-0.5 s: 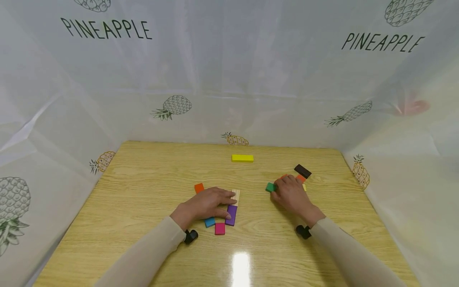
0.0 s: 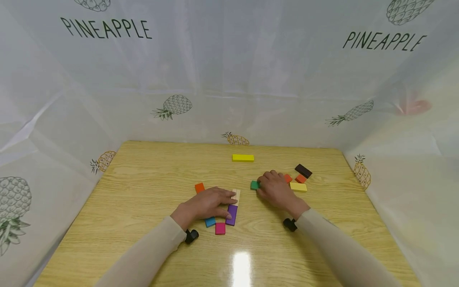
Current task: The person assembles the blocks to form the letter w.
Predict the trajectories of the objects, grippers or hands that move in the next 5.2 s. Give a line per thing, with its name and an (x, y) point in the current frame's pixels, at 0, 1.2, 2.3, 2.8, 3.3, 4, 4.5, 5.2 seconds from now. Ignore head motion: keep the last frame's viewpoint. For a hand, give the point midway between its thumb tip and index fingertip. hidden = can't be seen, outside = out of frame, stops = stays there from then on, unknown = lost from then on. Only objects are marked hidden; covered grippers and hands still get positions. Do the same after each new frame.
small green square block: (255, 185) (244, 187) stops
right hand: (260, 188) (247, 189) (248, 189) (248, 189) (260, 184) (286, 182) (289, 187) (286, 187)

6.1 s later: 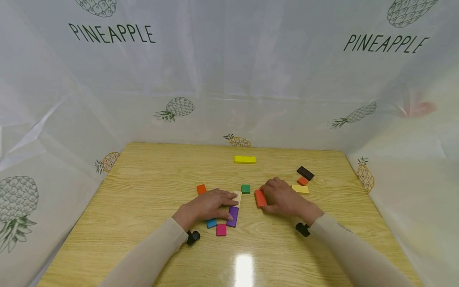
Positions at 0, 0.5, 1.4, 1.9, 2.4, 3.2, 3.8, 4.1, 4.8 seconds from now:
right hand: (264, 201) (260, 203) (258, 202) (259, 203) (258, 203) (269, 197) (297, 191) (305, 191) (308, 195)

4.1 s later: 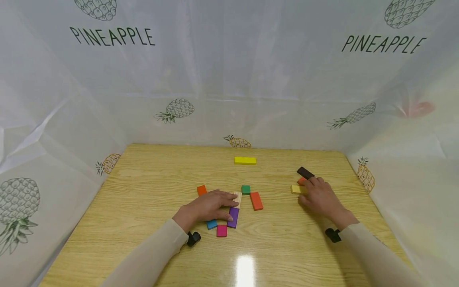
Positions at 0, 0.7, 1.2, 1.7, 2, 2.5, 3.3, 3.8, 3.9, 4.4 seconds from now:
pale yellow rectangular block: (298, 190) (299, 190) (297, 192) (298, 190) (299, 190) (295, 190) (275, 203) (268, 218) (266, 222) (264, 222)
right hand: (305, 192) (308, 195) (302, 194) (305, 195) (305, 198) (300, 193) (280, 206) (271, 222) (270, 224) (266, 225)

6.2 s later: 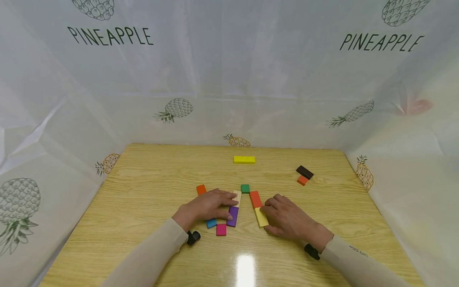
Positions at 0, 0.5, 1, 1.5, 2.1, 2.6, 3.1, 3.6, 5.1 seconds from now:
right hand: (265, 222) (265, 222) (265, 223) (265, 223) (267, 220) (283, 200) (298, 189) (304, 188) (309, 186)

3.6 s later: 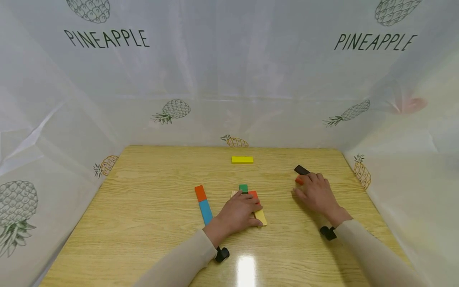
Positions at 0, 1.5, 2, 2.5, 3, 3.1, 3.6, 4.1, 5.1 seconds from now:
small red square block: (300, 180) (300, 180) (297, 183) (297, 184) (295, 187) (293, 188) (285, 198) (276, 213) (272, 230)
right hand: (302, 187) (307, 185) (303, 188) (301, 186) (300, 190) (299, 191) (291, 202) (280, 216) (273, 235)

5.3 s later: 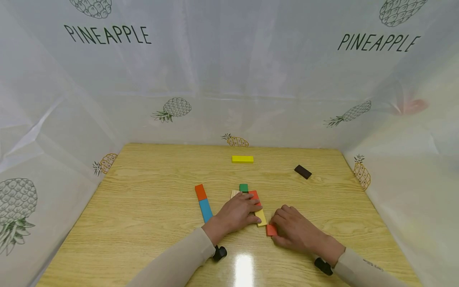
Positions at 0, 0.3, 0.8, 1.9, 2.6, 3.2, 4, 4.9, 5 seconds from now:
long bright yellow block: (242, 159) (242, 159) (242, 159) (242, 159) (241, 159) (243, 163) (249, 166) (253, 166) (254, 166)
right hand: (273, 235) (274, 235) (274, 234) (271, 192) (250, 162) (251, 163) (253, 171) (258, 171) (259, 170)

